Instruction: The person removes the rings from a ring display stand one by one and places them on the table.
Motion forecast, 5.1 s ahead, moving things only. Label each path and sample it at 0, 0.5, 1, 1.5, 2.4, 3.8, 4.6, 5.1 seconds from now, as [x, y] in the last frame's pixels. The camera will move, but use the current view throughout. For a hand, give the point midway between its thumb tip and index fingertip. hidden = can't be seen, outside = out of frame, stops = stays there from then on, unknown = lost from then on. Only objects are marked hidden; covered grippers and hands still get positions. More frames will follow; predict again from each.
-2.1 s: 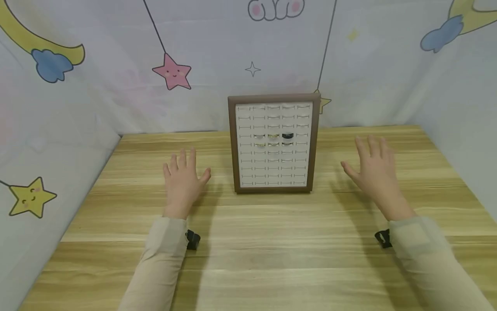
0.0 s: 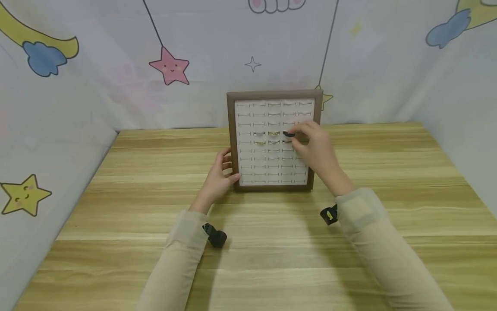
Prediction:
wide black ring: [288, 134] [313, 121] [350, 139] [353, 161] stops
thin rose-gold ring: [287, 142] [287, 142] [287, 142] [287, 142] [287, 142] [288, 142] [288, 142] [329, 127]
right hand: [286, 136] [309, 124] [345, 139] [350, 162] [351, 135] [281, 145] [286, 141] [322, 119]

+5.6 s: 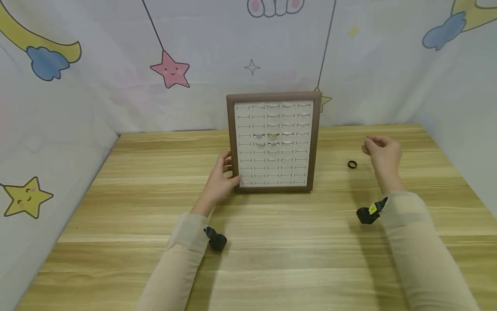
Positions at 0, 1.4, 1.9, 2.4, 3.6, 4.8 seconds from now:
thin rose-gold ring: [365, 138] [364, 166] stops
gold band ring: [273, 136] [273, 136] [273, 136] [273, 136] [272, 135] [372, 137]
right hand: [359, 138] [359, 152] [335, 118] [279, 133] [272, 136] [366, 135]

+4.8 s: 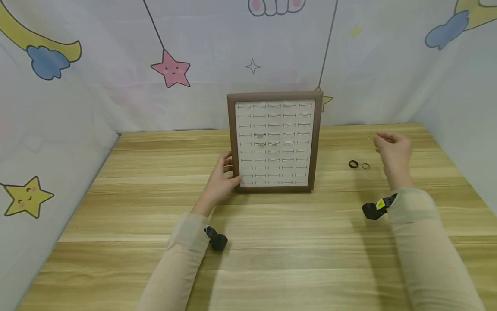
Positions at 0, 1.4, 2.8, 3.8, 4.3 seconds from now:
gold band ring: [374, 136] [375, 168] stops
right hand: [367, 135] [369, 147] [270, 144] [267, 146] [271, 145]

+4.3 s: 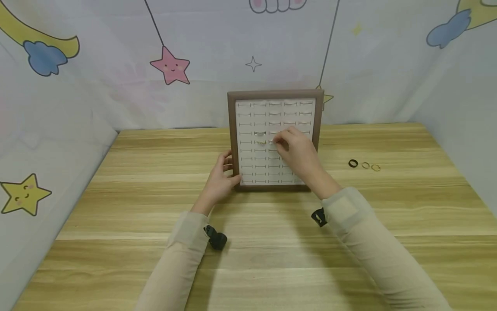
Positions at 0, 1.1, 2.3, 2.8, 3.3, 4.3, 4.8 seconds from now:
thin silver ring: [273, 142] [365, 124] [387, 170] stops
right hand: [271, 144] [356, 123] [379, 170] [379, 152] [352, 118] [260, 145] [257, 147]

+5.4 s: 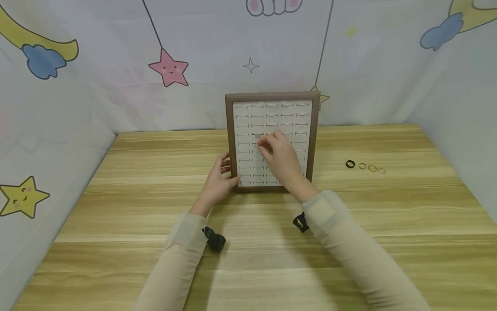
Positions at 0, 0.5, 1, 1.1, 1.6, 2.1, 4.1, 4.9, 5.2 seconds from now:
thin gold ring: [259, 144] [258, 144] [282, 134] [288, 132] [335, 123] [376, 147] hidden [393, 173] [393, 173]
right hand: [255, 147] [257, 147] [278, 133] [285, 130] [330, 122] [368, 143] [365, 125] [275, 128] [260, 136]

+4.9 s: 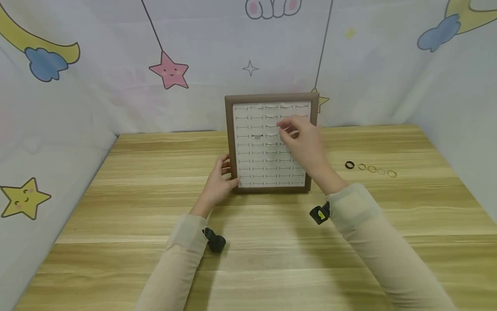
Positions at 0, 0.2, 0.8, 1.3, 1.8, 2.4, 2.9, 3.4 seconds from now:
silver band ring: [257, 137] [257, 137] [256, 137] [256, 137] [258, 135] [310, 120] [384, 133] [406, 167]
right hand: [275, 128] [260, 137] [253, 139] [253, 140] [259, 135] [306, 118] [377, 131] [398, 166]

